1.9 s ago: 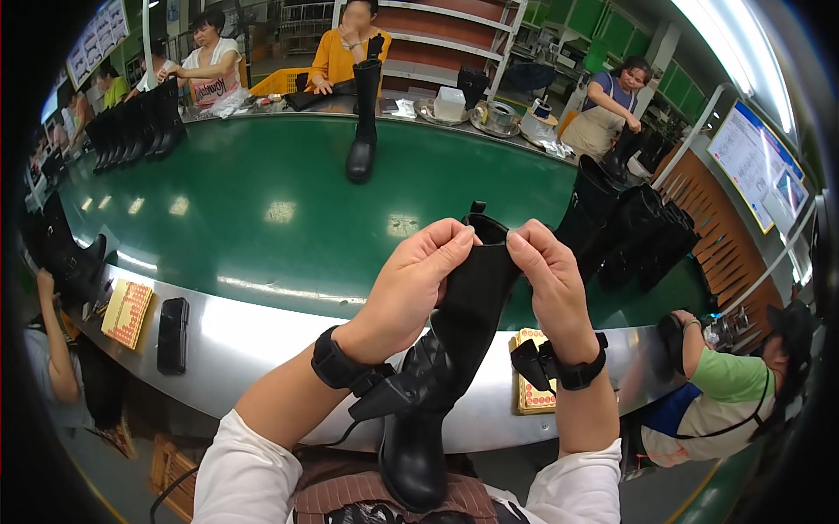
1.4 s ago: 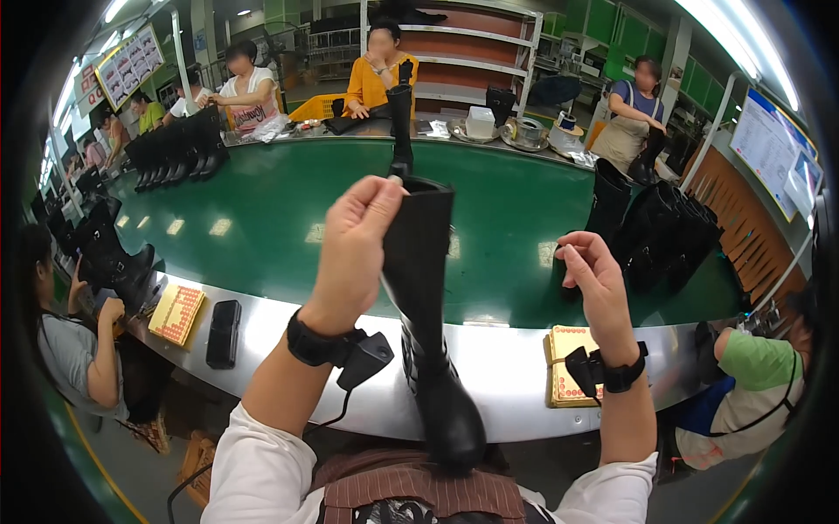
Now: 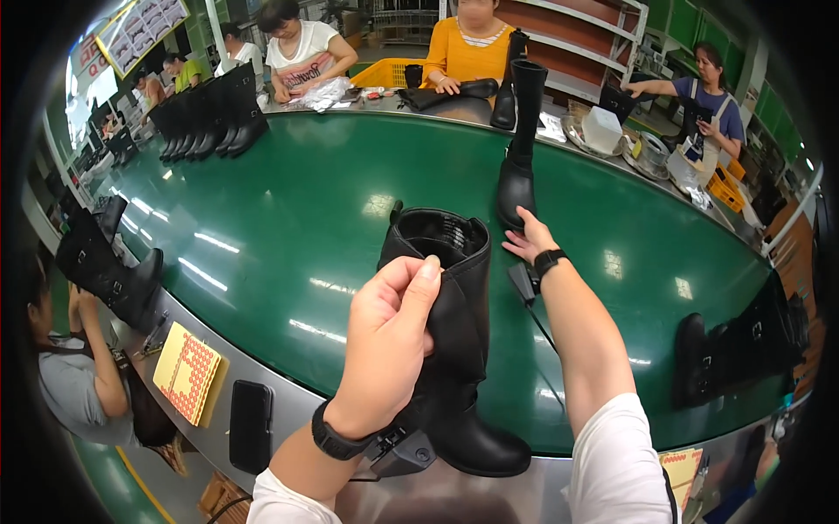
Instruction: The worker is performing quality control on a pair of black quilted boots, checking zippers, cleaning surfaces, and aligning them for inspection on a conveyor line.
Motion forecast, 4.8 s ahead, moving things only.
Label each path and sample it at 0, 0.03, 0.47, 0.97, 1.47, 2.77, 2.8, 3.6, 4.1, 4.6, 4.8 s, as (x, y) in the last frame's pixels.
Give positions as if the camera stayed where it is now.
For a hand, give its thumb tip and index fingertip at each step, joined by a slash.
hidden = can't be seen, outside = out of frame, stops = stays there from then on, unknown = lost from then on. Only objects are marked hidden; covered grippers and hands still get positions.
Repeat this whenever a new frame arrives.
black quilted tall boot: (452, 354) (452, 357) (408, 481) outside (480, 499) outside outside outside outside (519, 508) (469, 521)
black quilted tall boot: (522, 151) (524, 152) (617, 191) (710, 468) outside outside stops
left hand: (431, 258)/(444, 279) (433, 256)/(444, 278) (393, 287)/(417, 321) (373, 382)/(392, 397) outside outside/(515, 520) outside/(517, 517) (488, 523)/(505, 495) outside (500, 474)/(494, 447) (458, 503)/(460, 479)
right hand: (518, 205)/(517, 218) (525, 207)/(521, 221) (675, 250)/(662, 250) (668, 389)/(649, 389) (575, 462)/(577, 447) (694, 461)/(696, 463) (699, 455)/(702, 457) (544, 498)/(554, 473) (586, 464)/(566, 419) (661, 489)/(672, 442) outside/(625, 512)

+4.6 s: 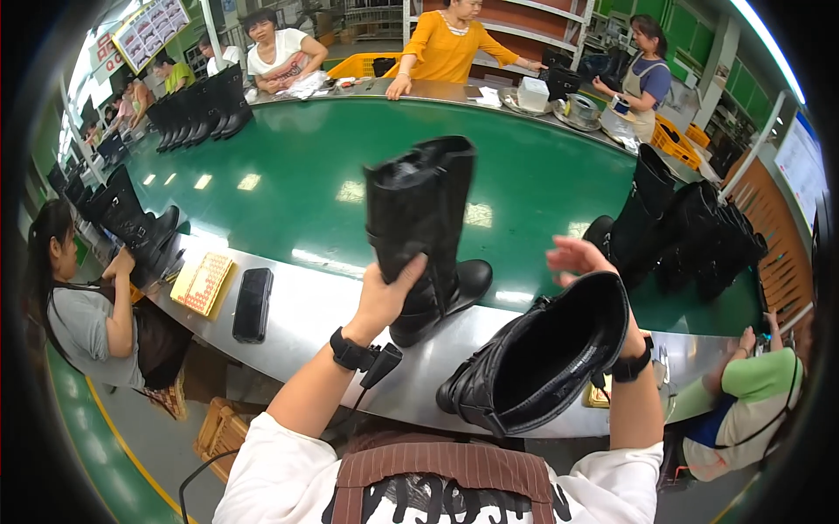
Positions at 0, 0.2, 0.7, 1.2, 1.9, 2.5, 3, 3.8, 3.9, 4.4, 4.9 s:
black quilted tall boot: (422, 249) (390, 253) (385, 223) (345, 203) (386, 166) (465, 94) (457, 125) stops
black quilted tall boot: (531, 367) (531, 367) (441, 310) (424, 288) (442, 196) (488, 112) (494, 138) stops
black quilted tall boot: (632, 212) (632, 212) (632, 212) (632, 212) (632, 212) (632, 212) (632, 212) (567, 206) (539, 213) (398, 297) (386, 305)
black quilted tall boot: (671, 236) (671, 236) (671, 236) (671, 236) (671, 236) (671, 236) (671, 236) (660, 232) (658, 231) (612, 302) (642, 322)
left hand: (423, 267)/(420, 256) (392, 276)/(395, 269) (395, 348)/(378, 292) (418, 315)/(400, 282) (431, 175)/(417, 195) (480, 119)/(467, 124) (585, 154)/(587, 130) (580, 156)/(567, 143) (557, 153)/(545, 139) (371, 278)/(361, 255) (346, 291)/(327, 274)
right hand: (563, 285)/(558, 247) (551, 390)/(550, 330) (459, 324)/(461, 298) (511, 316)/(505, 302) (546, 332)/(539, 336) (544, 341)/(536, 345) (532, 330)/(521, 335) (670, 209)/(690, 200) (668, 207)/(683, 200) (687, 314)/(706, 309) (670, 364)/(695, 353)

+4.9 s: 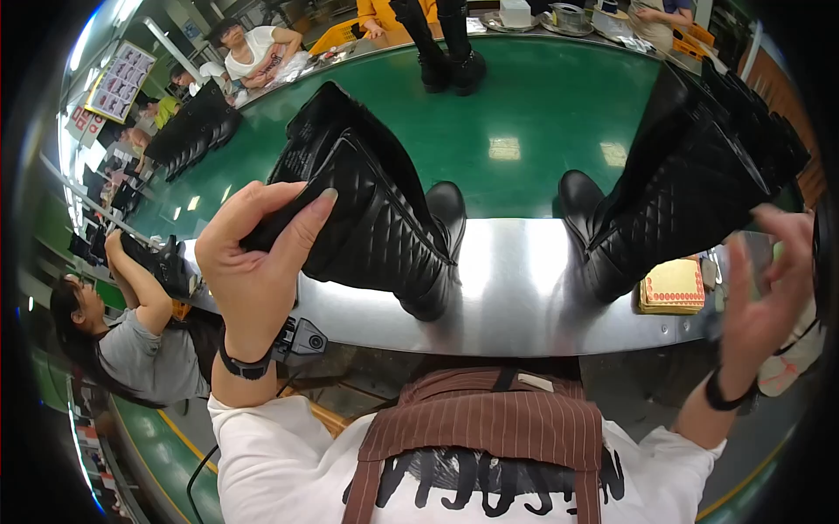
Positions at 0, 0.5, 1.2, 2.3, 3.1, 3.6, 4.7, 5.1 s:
black quilted tall boot: (374, 216) (391, 233) (385, 186) (429, 215) (403, 191) (395, 194) (405, 196) (356, 204)
left hand: (322, 207)/(299, 194) (306, 238)/(285, 229) (331, 315)/(352, 280) (331, 372)/(326, 361) (456, 271)/(447, 251) (464, 295)/(459, 273) (450, 290)/(432, 266) (415, 313)/(391, 305)
right hand: (714, 236)/(740, 217) (478, 260)/(486, 268) (436, 187)/(448, 124) (517, 107)/(495, 130) (484, 270)/(490, 267) (478, 269)/(480, 291) (592, 238)/(600, 188) (738, 230)/(731, 198)

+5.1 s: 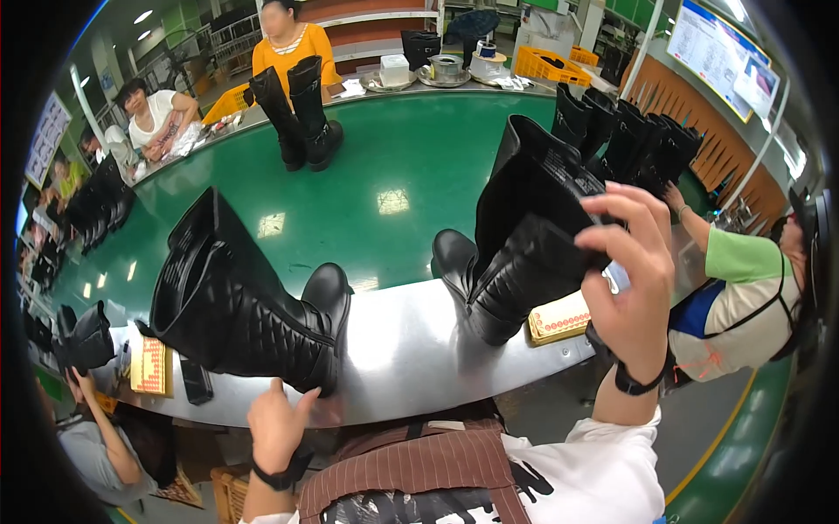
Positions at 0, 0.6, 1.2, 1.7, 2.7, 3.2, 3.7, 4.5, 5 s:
black quilted tall boot: (249, 304) (249, 304) (249, 304) (249, 304) (249, 304) (249, 304) (249, 304) (279, 306) (297, 304)
black quilted tall boot: (527, 242) (543, 248) (542, 249) (537, 248) (516, 237) (531, 238) (511, 249) (506, 271) (514, 269)
left hand: (317, 392)/(295, 387) (476, 248)/(473, 242) (457, 336)/(447, 332) (471, 324)/(470, 344) (519, 253)/(522, 284) (527, 235)/(534, 271) (365, 422)/(356, 415) (340, 332)/(350, 308) (343, 328)/(374, 311)
right hand: (604, 266)/(590, 241) (593, 340)/(636, 336) (520, 346)/(553, 292) (486, 345)/(496, 322) (545, 241)/(522, 205) (488, 346)/(491, 301) (473, 366)/(468, 321) (468, 328)/(447, 313) (480, 328)/(450, 316)

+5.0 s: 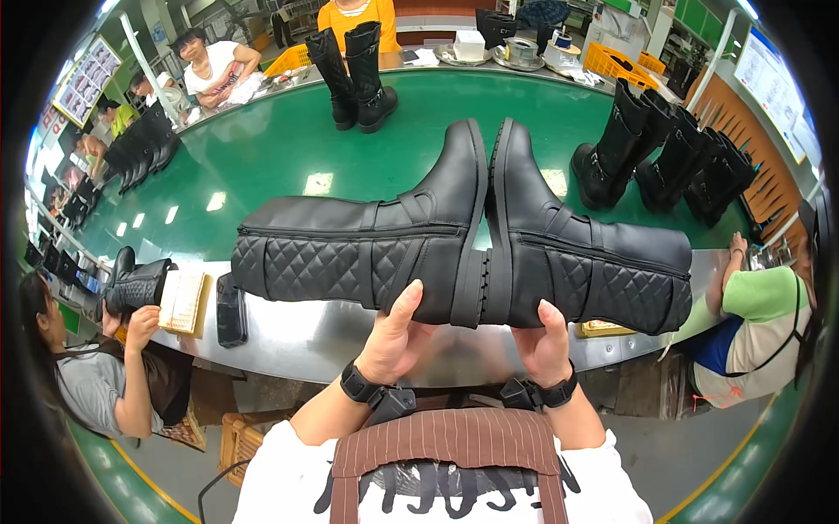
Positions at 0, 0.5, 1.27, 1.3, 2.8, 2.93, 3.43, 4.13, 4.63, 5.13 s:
black quilted tall boot: (374, 249) (369, 251) (324, 241) (328, 248) (425, 142) (419, 150) (412, 158) (419, 158) (415, 162) (424, 177)
black quilted tall boot: (577, 255) (564, 251) (648, 244) (643, 247) (545, 148) (529, 144) (507, 160) (516, 143) (518, 146) (488, 159)
left hand: (412, 283)/(443, 271) (407, 289)/(436, 272) (399, 299)/(413, 285) (400, 286)/(418, 277) (378, 258)/(418, 245) (372, 257)/(410, 243) (367, 258)/(400, 243) (377, 265)/(395, 244) (375, 269)/(389, 243) (386, 278)/(422, 268)
right hand: (545, 305)/(516, 289) (542, 312)/(513, 293) (511, 317)/(519, 288) (498, 306)/(507, 282) (556, 260)/(526, 244) (560, 263)/(532, 249) (556, 263)/(530, 255) (549, 270)/(524, 262) (550, 275)/(531, 262) (537, 276)/(504, 271)

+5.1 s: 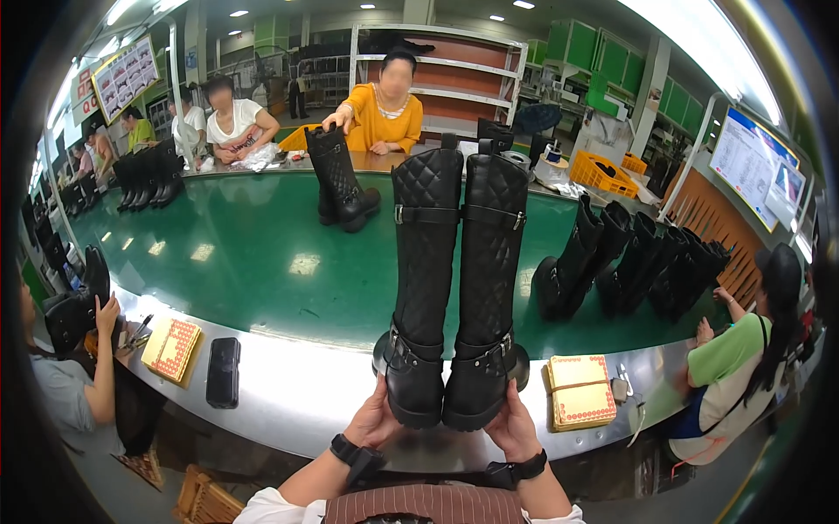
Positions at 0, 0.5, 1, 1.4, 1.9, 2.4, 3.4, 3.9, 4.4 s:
black quilted tall boot: (422, 291) (430, 313) (464, 357) (422, 368) (493, 382) (448, 360) (412, 361) (418, 370) (415, 383)
black quilted tall boot: (486, 295) (485, 316) (540, 355) (531, 372) stops
tan rubber cleaning block: (619, 390) (619, 390) (619, 390) (619, 390) (620, 389) (634, 374) (401, 440) (430, 433) (410, 406)
left hand: (380, 375)/(411, 369) (387, 387)/(416, 385) (404, 404)/(416, 378) (397, 393)/(373, 352) (477, 409)/(451, 371) (470, 315)/(464, 297) (396, 317)/(413, 287) (402, 316)/(415, 281) (405, 319)/(416, 278)
right hand: (513, 381)/(484, 376) (495, 390)/(469, 389) (492, 407)/(492, 388) (493, 407)/(493, 395) (621, 379)/(631, 387) (634, 372)/(640, 372) (420, 403)/(448, 417) (440, 389)/(466, 406) (425, 376)/(449, 392)

